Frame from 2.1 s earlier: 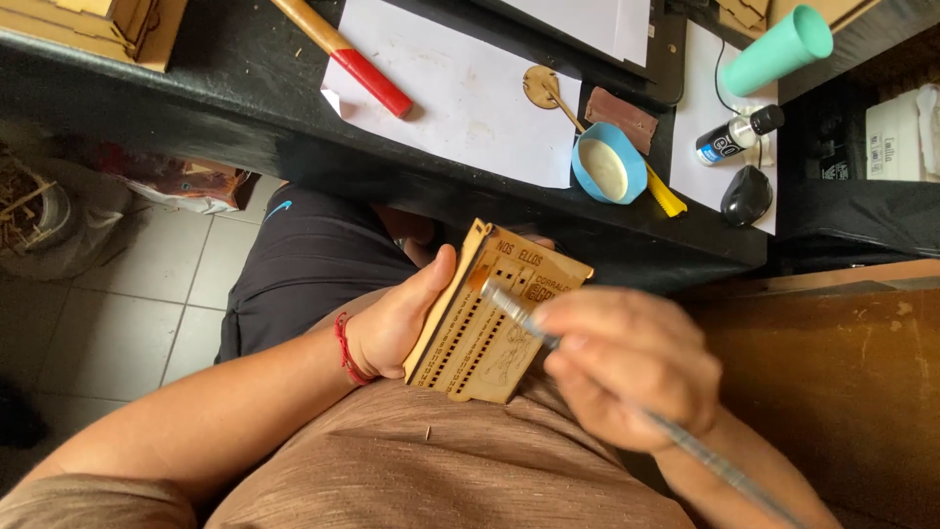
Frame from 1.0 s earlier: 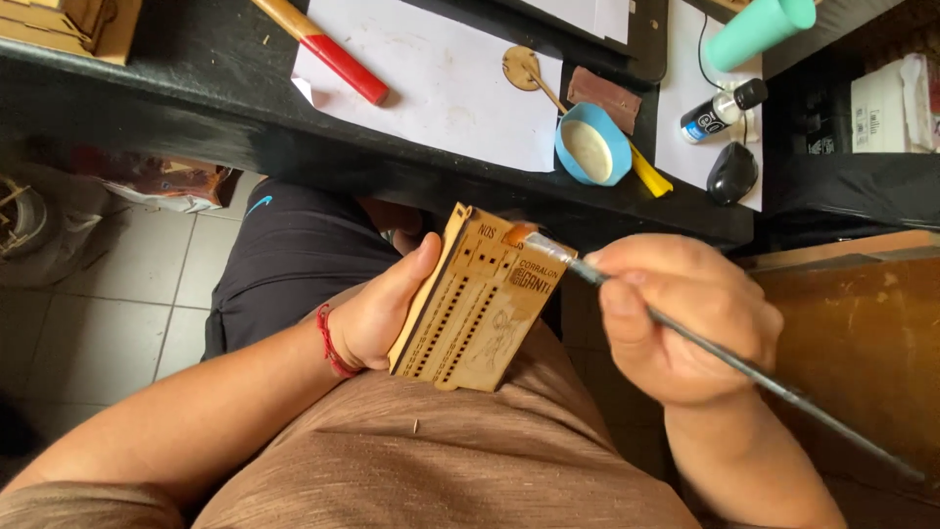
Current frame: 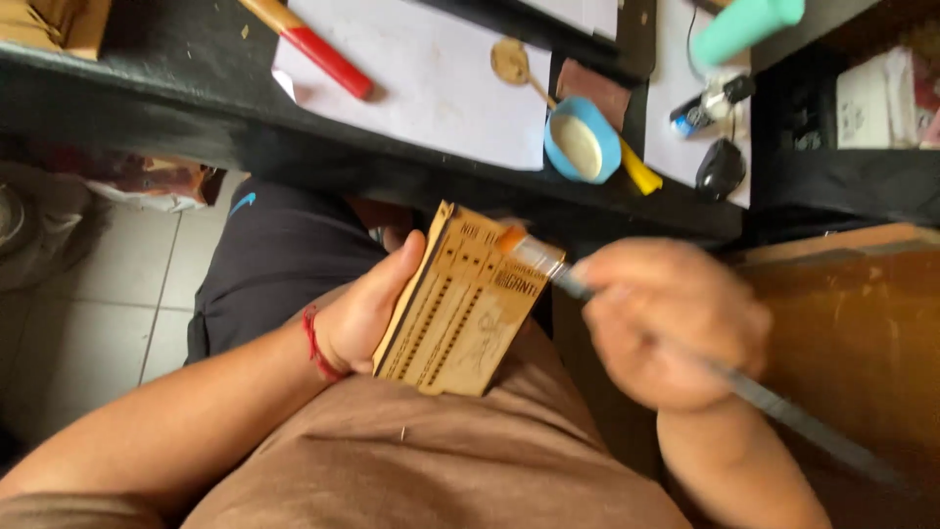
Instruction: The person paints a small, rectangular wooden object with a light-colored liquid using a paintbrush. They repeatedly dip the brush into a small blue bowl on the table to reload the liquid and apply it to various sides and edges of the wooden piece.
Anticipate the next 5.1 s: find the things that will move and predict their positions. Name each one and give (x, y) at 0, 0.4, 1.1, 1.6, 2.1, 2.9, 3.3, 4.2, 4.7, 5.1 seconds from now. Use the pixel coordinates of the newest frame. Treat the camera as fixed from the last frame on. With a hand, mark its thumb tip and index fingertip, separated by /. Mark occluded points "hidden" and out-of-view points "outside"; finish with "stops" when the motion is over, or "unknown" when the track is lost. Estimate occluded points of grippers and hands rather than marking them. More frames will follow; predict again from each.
engraved wooden scoreboard box: (463, 303) (463, 303) (465, 299) (466, 303) (463, 296) (466, 302) (463, 301) (449, 276) (447, 265) (443, 265)
long-handled paintbrush: (683, 353) (710, 365) (719, 355) (737, 338) (661, 426) (686, 403) (720, 350) (763, 166) (669, 144) (690, 142)
left hand: (417, 235)/(519, 245) (419, 232)/(525, 259) (410, 232)/(516, 235) (411, 238)/(517, 269) (407, 231)/(510, 280) (409, 233)/(515, 275) (412, 233)/(518, 285) (392, 213)/(500, 248) (395, 200)/(502, 232) (391, 199)/(493, 218)
right hand: (590, 313)/(602, 304) (615, 302)/(639, 305) (633, 301)/(645, 316) (687, 303)/(696, 308) (582, 382)/(608, 378) (627, 349)/(651, 352) (666, 321)/(692, 318) (721, 142)/(716, 155) (627, 149)/(622, 146) (656, 143)/(653, 142)

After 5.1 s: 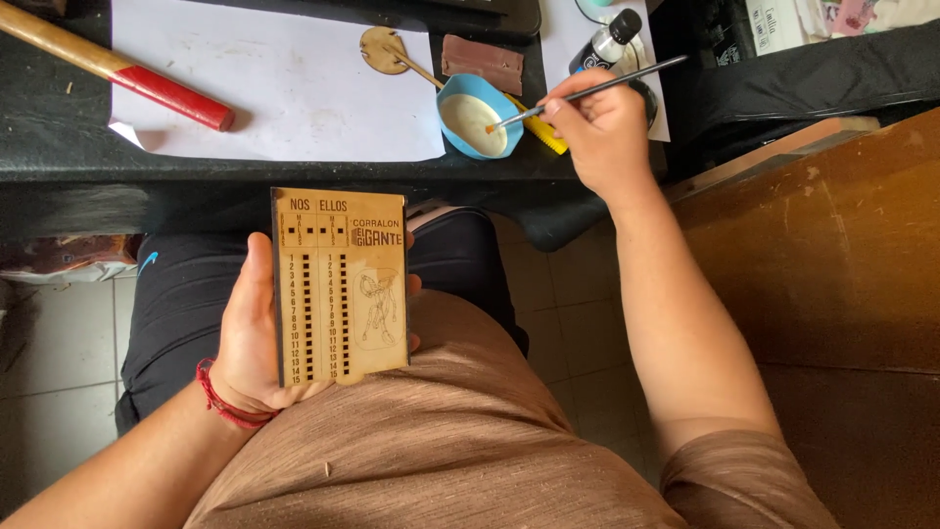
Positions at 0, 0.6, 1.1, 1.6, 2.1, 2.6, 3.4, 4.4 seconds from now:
engraved wooden scoreboard box: (341, 287) (347, 280) (348, 278) (355, 277) (353, 274) (350, 274) (354, 272) (343, 282)
long-handled paintbrush: (585, 93) (580, 141) (538, 289) (485, 300) (493, 315) (471, 399) (482, 390) (624, 191)
right hand: (552, 101)/(549, 101) (592, 131)/(605, 127) (482, 289)/(486, 267) (426, 298)/(431, 282) (421, 309)/(430, 295) (388, 401)/(387, 384) (398, 389)/(399, 377) (612, 199)/(622, 176)

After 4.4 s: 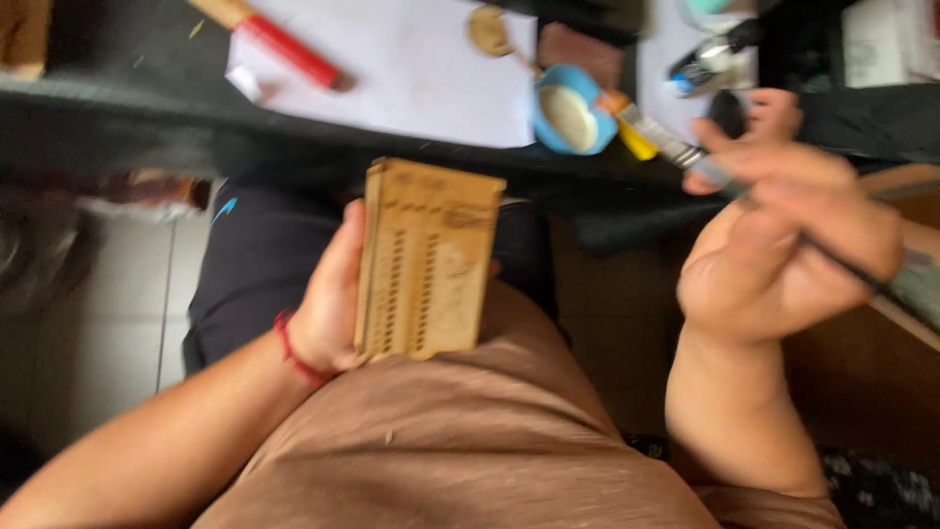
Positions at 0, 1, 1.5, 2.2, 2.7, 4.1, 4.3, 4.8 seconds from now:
long-handled paintbrush: (771, 213) (685, 147) (646, 111) (720, 109) (742, 124) (695, 107) (661, 154) (590, 280)
left hand: (355, 206)/(478, 220) (360, 199)/(475, 202) (365, 200)/(472, 201) (358, 196)/(473, 203) (356, 195)/(476, 207) (358, 194)/(477, 207) (351, 196)/(472, 202) (342, 203)/(465, 202)
right hand: (760, 219)/(768, 197) (676, 143)/(659, 132) (619, 114)/(609, 110) (713, 92)/(710, 101) (709, 102)/(678, 110) (721, 92)/(698, 100) (682, 138)/(671, 146) (569, 275)/(571, 273)

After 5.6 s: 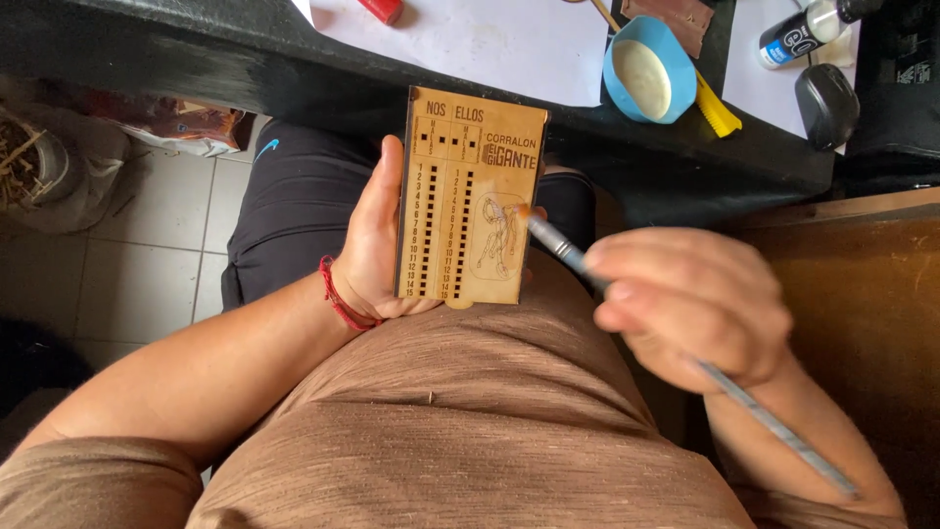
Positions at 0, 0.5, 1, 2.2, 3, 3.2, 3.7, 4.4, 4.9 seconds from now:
long-handled paintbrush: (676, 341) (656, 358) (661, 353) (613, 328) (539, 342) (508, 404) (601, 249) (599, 309) (594, 328)
left hand: (387, 140)/(523, 154) (373, 135)/(517, 138) (375, 136)/(512, 138) (391, 142)/(522, 156) (391, 143)/(515, 161) (394, 143)/(521, 167) (398, 149)/(519, 157) (405, 153)/(523, 169) (406, 150)/(523, 176)
right hand: (591, 315)/(616, 299) (578, 335)/(598, 315) (573, 327)/(584, 311) (531, 317)/(543, 297) (470, 324)/(476, 309) (450, 392)/(468, 369) (518, 228)/(534, 223) (509, 281)/(524, 268) (488, 287)/(510, 268)

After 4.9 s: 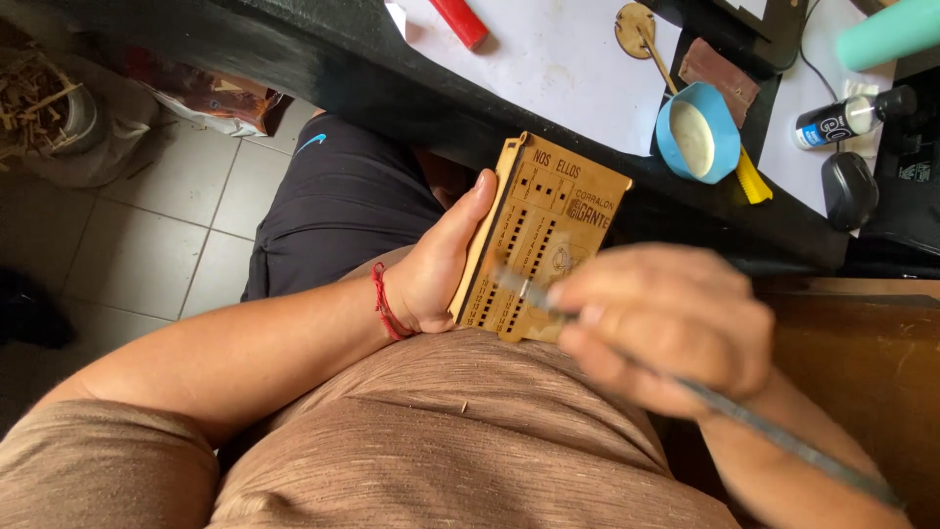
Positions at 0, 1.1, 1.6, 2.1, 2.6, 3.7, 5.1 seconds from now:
long-handled paintbrush: (676, 379) (681, 376) (729, 275) (686, 382) (741, 377) (762, 310) (679, 405)
right hand: (570, 323)/(595, 309) (581, 333)/(594, 328) (640, 234)/(643, 243) (592, 347)/(599, 340) (667, 378)/(662, 349) (706, 295)/(706, 271) (587, 387)/(591, 368)

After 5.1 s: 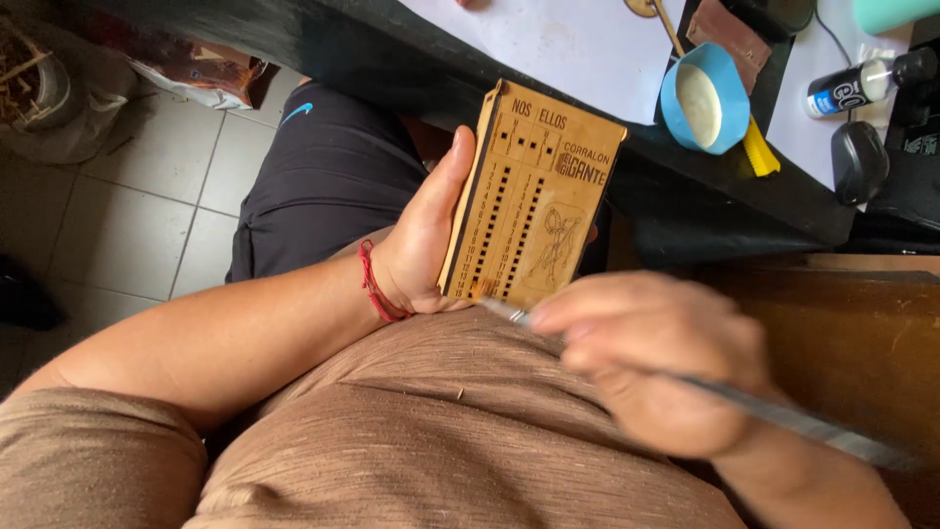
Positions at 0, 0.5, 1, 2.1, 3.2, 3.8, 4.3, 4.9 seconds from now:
long-handled paintbrush: (676, 379) (670, 360) (726, 346) (745, 291) (757, 359) (688, 336) (753, 336) (715, 327)
left hand: (455, 135)/(584, 177) (455, 128)/(582, 177) (456, 128)/(587, 174) (464, 131)/(574, 177) (476, 123)/(605, 168) (463, 131)/(578, 179) stops
right hand: (574, 360)/(579, 339) (608, 365)/(610, 340) (651, 332)/(664, 310) (669, 276)/(659, 284) (689, 351)/(712, 316) (643, 352)/(694, 324) (692, 319)/(710, 306) (661, 310)/(658, 311)

